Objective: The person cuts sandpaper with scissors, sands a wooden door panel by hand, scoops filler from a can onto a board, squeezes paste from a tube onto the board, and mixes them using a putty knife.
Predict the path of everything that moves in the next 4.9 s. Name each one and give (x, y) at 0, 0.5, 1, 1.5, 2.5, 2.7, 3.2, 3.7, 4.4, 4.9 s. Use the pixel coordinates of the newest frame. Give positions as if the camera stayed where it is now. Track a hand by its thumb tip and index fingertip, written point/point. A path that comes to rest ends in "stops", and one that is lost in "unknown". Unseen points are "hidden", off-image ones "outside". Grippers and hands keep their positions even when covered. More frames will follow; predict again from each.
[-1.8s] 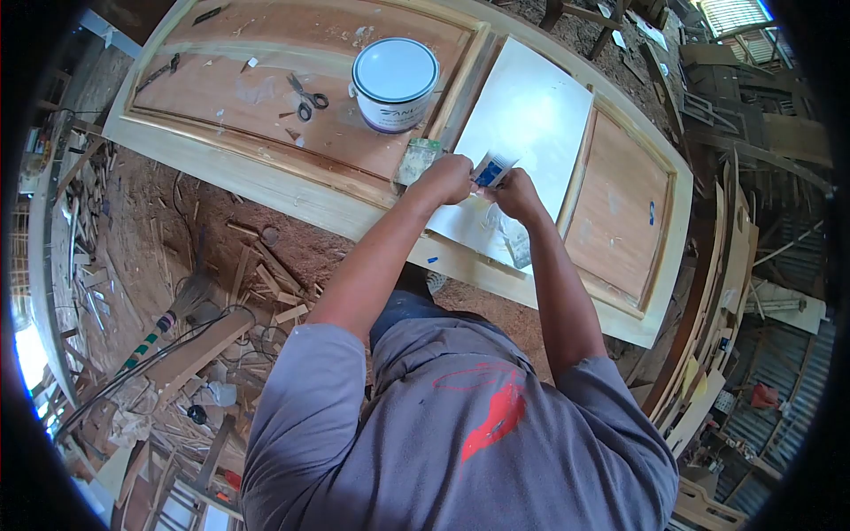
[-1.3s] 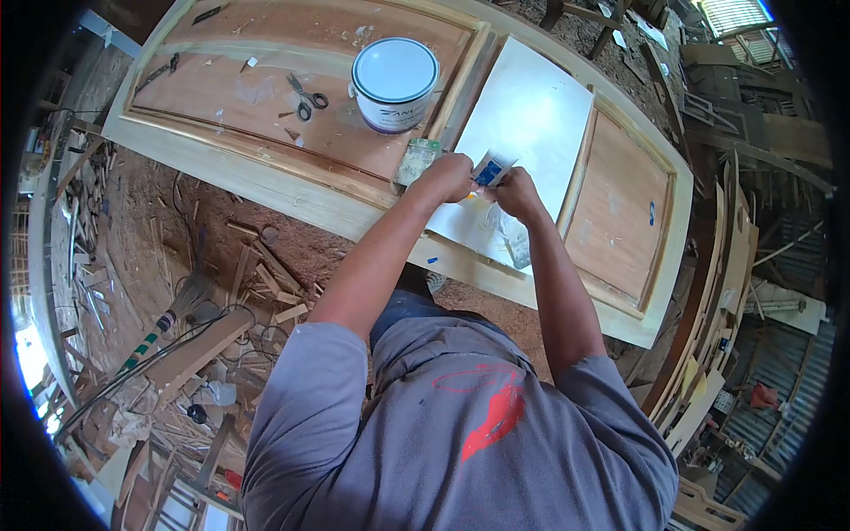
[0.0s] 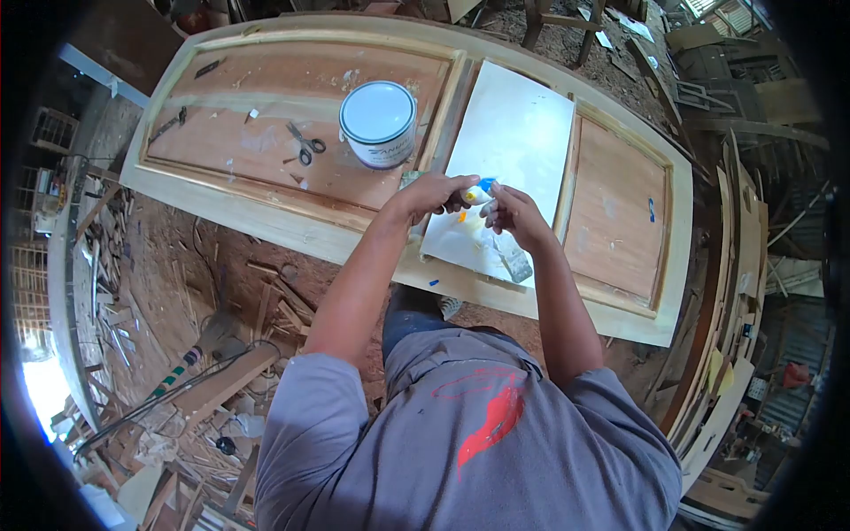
white and blue paste tube: (478, 191) (464, 199) (355, 219) (198, 185) (234, 139) (273, 154) (385, 196) (383, 182) (396, 199) (371, 131)
small white tube cap: (254, 113) (254, 113) (254, 113) (254, 113) (231, 117) (290, 134) (426, 184) (422, 191) (418, 200) (416, 136)
left hand: (478, 181)/(465, 203) (441, 190)/(444, 191) (365, 220)/(349, 195) (173, 165)/(185, 156) (205, 135)/(225, 117) (243, 159)/(267, 135) (415, 232)/(411, 187) (417, 207)/(413, 158) (406, 208)/(409, 182) (393, 135)/(386, 109)
right hand: (494, 184)/(488, 193) (450, 233)/(457, 201) (349, 239)/(350, 201) (260, 142)/(254, 136) (211, 110)/(204, 90) (257, 131)/(273, 110) (440, 184)/(447, 174) (414, 162)/(444, 169) (412, 164)/(431, 179) (532, 270)/(541, 271)

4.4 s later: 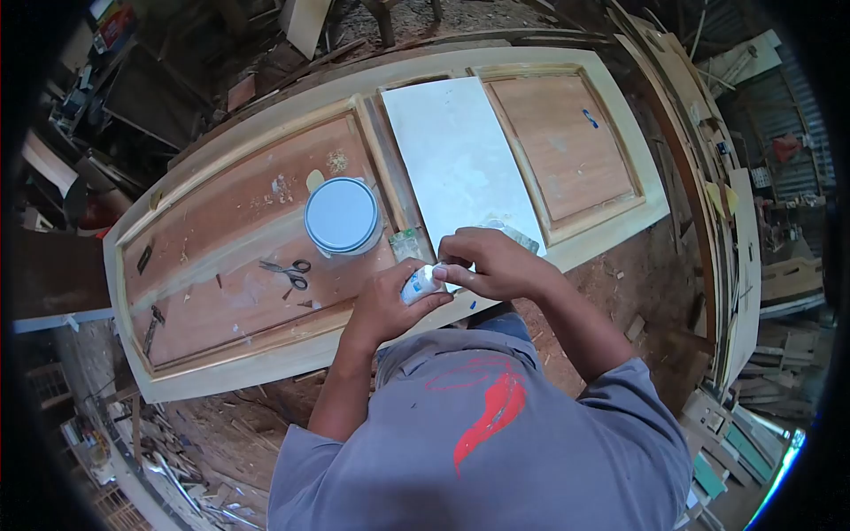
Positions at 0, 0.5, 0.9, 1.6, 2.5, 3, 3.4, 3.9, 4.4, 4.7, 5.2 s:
white and blue paste tube: (420, 284) (350, 234) (338, 216) stops
small white tube cap: (437, 273) (392, 218) (363, 182) stops
white rectangular mixing board: (456, 166) (456, 166) (456, 166) (462, 178) (466, 177) (473, 175) (507, 170) (506, 171) (491, 170) stops
filler-stained putty knife: (518, 240) (514, 244) (514, 244) (513, 235) (525, 234) (518, 246) (547, 225) (556, 240) (541, 232) (541, 230) (525, 236)
greenish stained scraper blade: (410, 246) (410, 246) (410, 246) (410, 246) (410, 246) (410, 246) (410, 246) (410, 246) (410, 246) (414, 250) (422, 260)
left hand: (449, 299)/(431, 274) (378, 235)/(357, 219) (400, 219)/(383, 213) (453, 276)/(441, 275) (473, 264)/(466, 255) (474, 261)/(467, 251) (502, 246)/(491, 234) (507, 231)/(511, 226) (470, 247)/(456, 250) (414, 244)/(416, 222) (414, 257)/(409, 240)
right hand: (437, 272)/(451, 265) (540, 248)/(546, 242) (533, 256)/(538, 233) (537, 243)/(535, 234) (549, 241)/(543, 230) (545, 251)/(534, 238) (572, 254)/(569, 233) (576, 249)/(576, 231) (555, 233)/(552, 221) (557, 232)/(553, 222) (538, 231)/(539, 231)

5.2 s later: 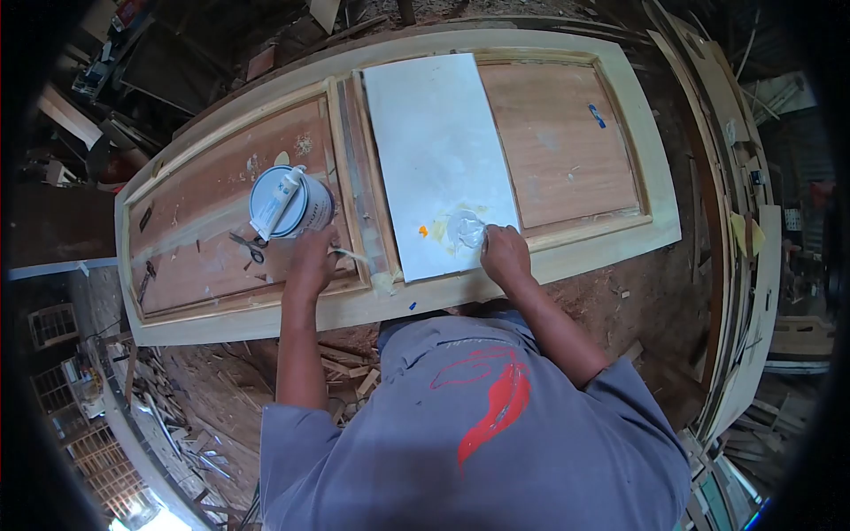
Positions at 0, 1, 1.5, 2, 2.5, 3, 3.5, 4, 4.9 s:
white rectangular mixing board: (437, 162) (453, 158) (449, 164) (457, 164) stops
filler-stained putty knife: (483, 242) (454, 249) (458, 248) (486, 233) (488, 225) (503, 211) (511, 245) (486, 239) (487, 205)
greenish stained scraper blade: (348, 254) (342, 235) stops
left hand: (338, 250)/(333, 233) (395, 251)/(370, 235) (401, 249)/(375, 237) (393, 239)/(368, 223) (418, 253)/(405, 258) (404, 233)/(418, 238) (404, 232)/(416, 233) (401, 235)/(415, 238) (399, 235)/(412, 239)
right hand: (487, 239)/(490, 239) (473, 251)/(455, 246) (472, 253)/(472, 254) (510, 242)/(495, 230) (515, 240)/(500, 225) (521, 236)/(509, 219) (538, 262)/(521, 251) (514, 240)/(497, 241) (515, 210)/(495, 209)

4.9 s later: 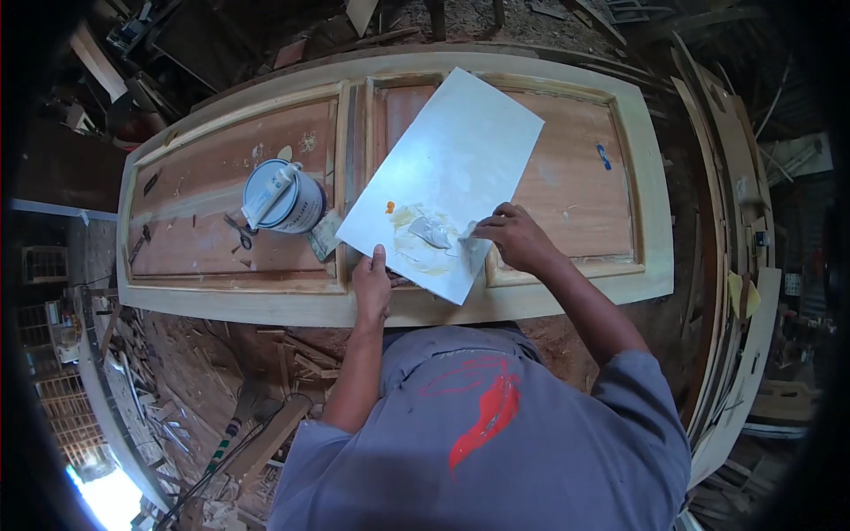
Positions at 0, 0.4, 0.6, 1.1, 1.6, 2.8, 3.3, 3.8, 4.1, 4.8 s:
white rectangular mixing board: (444, 182) (445, 180) (448, 178) (454, 176) (452, 178) (430, 170) (452, 170) stops
filler-stained putty knife: (469, 231) (477, 240) (485, 239) (498, 253) (444, 212) (496, 240) (488, 227) (489, 236) (493, 255) (496, 221)
left hand: (379, 246)/(392, 253) (378, 244)/(391, 248) (378, 242)/(395, 238) (380, 237)/(395, 233) (402, 249)/(405, 238) (414, 256)/(414, 235) (429, 256)/(421, 236) stops
right hand: (497, 240)/(477, 236) (501, 233)/(484, 227) (509, 246)/(498, 228) (509, 287)/(503, 270) (462, 218)/(451, 208) (509, 255)/(503, 237) (518, 255)/(499, 240) (516, 251)/(494, 240) (526, 262)/(501, 257) (527, 236)/(507, 230)

